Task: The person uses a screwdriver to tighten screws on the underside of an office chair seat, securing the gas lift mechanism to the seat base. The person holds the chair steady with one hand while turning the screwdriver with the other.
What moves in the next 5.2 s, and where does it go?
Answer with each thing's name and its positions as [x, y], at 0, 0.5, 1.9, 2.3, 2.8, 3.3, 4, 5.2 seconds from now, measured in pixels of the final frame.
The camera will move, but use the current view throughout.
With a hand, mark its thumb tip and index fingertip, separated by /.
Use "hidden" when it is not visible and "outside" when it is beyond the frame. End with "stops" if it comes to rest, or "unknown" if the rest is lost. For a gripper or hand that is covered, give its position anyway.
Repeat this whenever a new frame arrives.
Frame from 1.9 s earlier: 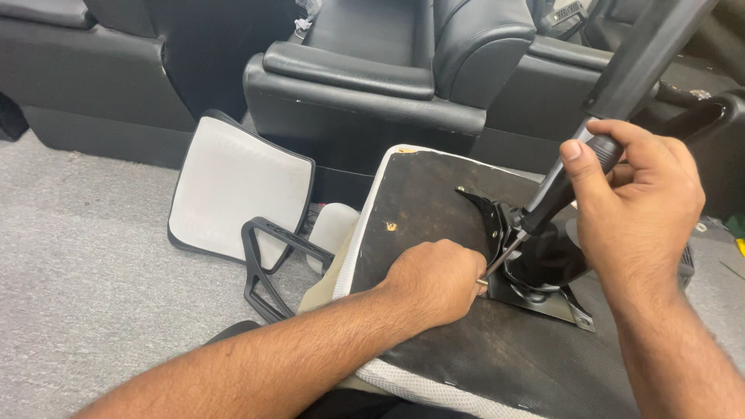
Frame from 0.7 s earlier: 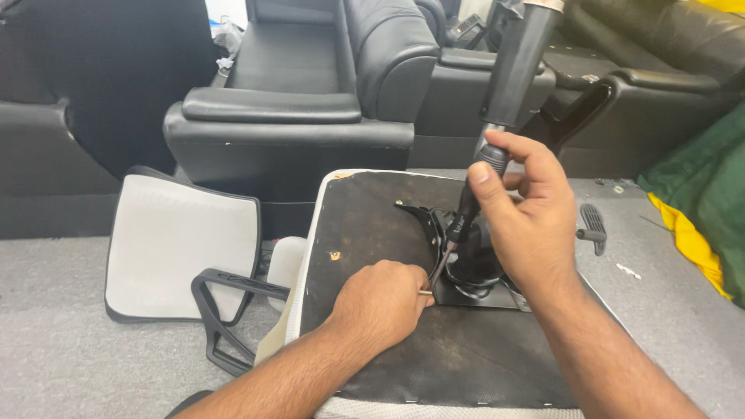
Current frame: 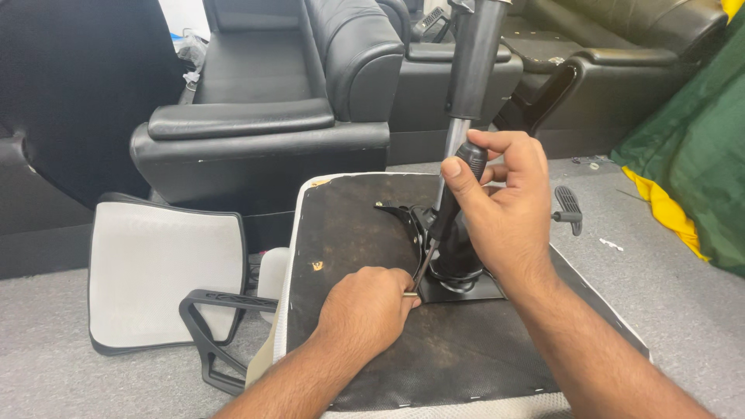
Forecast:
black-handled screwdriver: [446, 215] [435, 213] [432, 211] [431, 221] [425, 215] [427, 208] [439, 204] [439, 207]
right hand: [451, 160]/[470, 141] [451, 154]/[449, 136] [420, 171]/[441, 138] [419, 159]/[434, 140] [420, 168]/[422, 134] [411, 177]/[422, 140] [434, 156]/[451, 134] [433, 153]/[455, 143]

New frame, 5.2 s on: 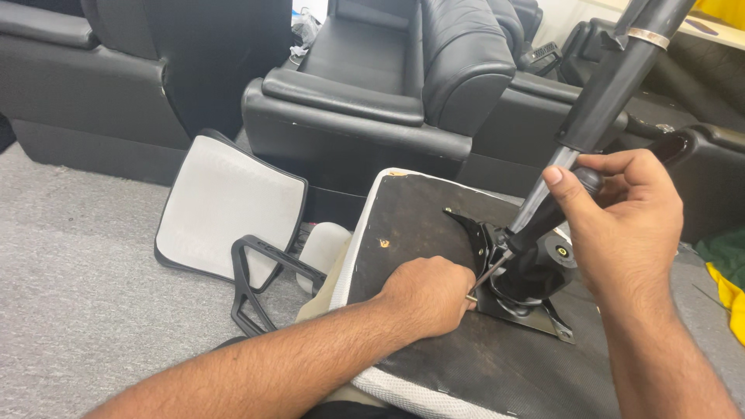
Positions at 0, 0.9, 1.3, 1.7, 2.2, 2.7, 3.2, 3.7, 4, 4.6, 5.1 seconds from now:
black-handled screwdriver: [537, 227] [528, 226] [523, 223] [524, 223] [527, 225] [520, 229] [528, 238] [523, 236] [528, 234] [521, 237] [524, 239]
right hand: [552, 171]/[580, 168] [533, 199]/[562, 154] [526, 197]/[548, 148] [526, 191]/[562, 161] [525, 188]/[547, 187] [517, 196]/[527, 188] [536, 216]/[536, 200] [524, 187]/[554, 189] [537, 218]/[545, 195] [517, 207]/[557, 199] [532, 226]/[542, 198]

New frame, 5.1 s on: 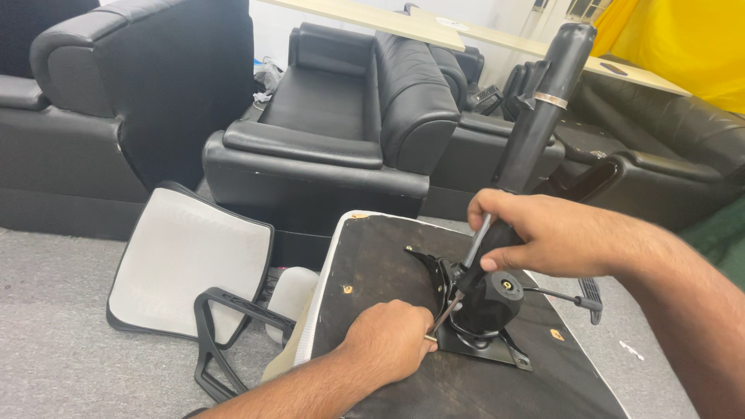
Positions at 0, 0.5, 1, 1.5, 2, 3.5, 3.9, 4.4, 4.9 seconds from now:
right hand: [479, 263]/[486, 235] [475, 254]/[487, 233] [459, 244]/[485, 230] [469, 247]/[473, 221] [452, 223]/[487, 232] [466, 228]/[496, 231] [477, 266]/[478, 242] [458, 225]/[509, 231] [467, 228]/[499, 230]

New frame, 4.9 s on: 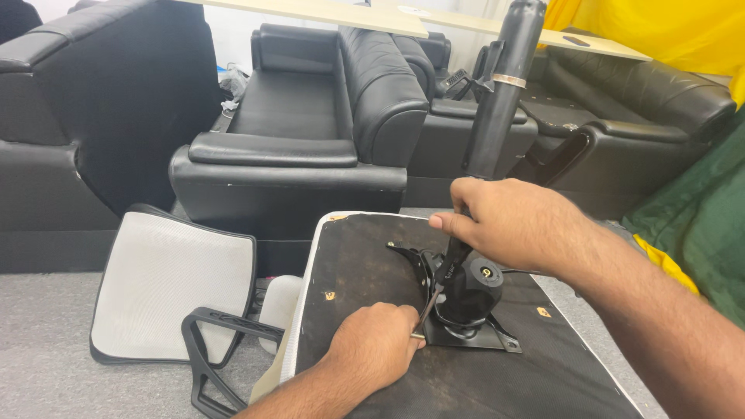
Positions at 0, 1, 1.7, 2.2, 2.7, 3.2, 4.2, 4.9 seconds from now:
black-handled screwdriver: [451, 263] [452, 267] [443, 264] [455, 265] [496, 254] [468, 265] [458, 250] [458, 250]
right hand: [437, 222]/[470, 220] [446, 249]/[457, 220] [414, 221]/[470, 221] [443, 221]/[454, 230] [528, 184]/[522, 194] [472, 251]/[478, 210] [464, 243]/[476, 188] [464, 237]/[478, 187]

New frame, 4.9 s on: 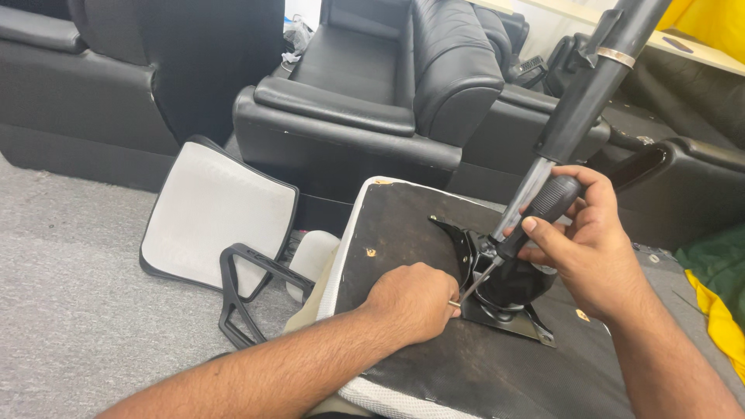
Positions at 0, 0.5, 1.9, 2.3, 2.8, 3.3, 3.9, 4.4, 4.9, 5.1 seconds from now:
black-handled screwdriver: [518, 236] [514, 236] [500, 233] [499, 231] [509, 234] [503, 236] [502, 234] [490, 232] [482, 233] [489, 231]
right hand: [529, 223]/[556, 174] [520, 215]/[550, 168] [505, 193]/[519, 152] [508, 193]/[530, 171] [538, 185]/[546, 175] [520, 187]/[540, 180] [519, 184]/[533, 172] [501, 186]/[515, 170] [493, 194]/[501, 166] [500, 188]/[505, 163]

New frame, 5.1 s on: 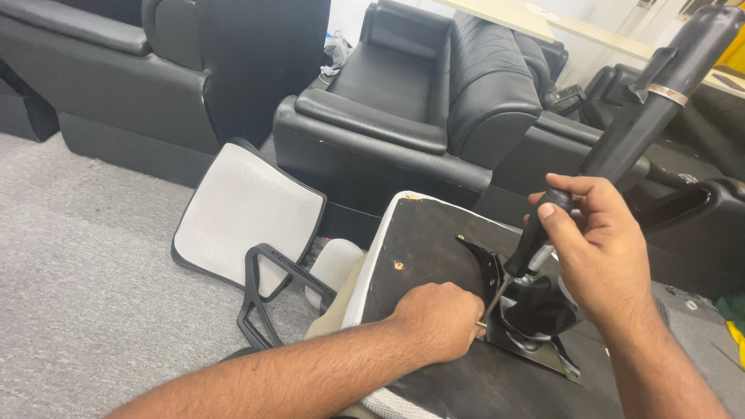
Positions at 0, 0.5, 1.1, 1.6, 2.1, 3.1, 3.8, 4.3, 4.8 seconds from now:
black-handled screwdriver: [525, 250] [529, 247] [541, 254] [542, 256] [543, 249] [540, 254] [539, 253] [534, 261] [531, 259]
right hand: [539, 207]/[546, 182] [528, 248]/[565, 180] [534, 244]/[587, 188] [543, 242]/[596, 196] [539, 247]/[587, 180] [534, 248]/[582, 183] [527, 244]/[583, 190] [553, 216]/[577, 207] [548, 220]/[563, 204]

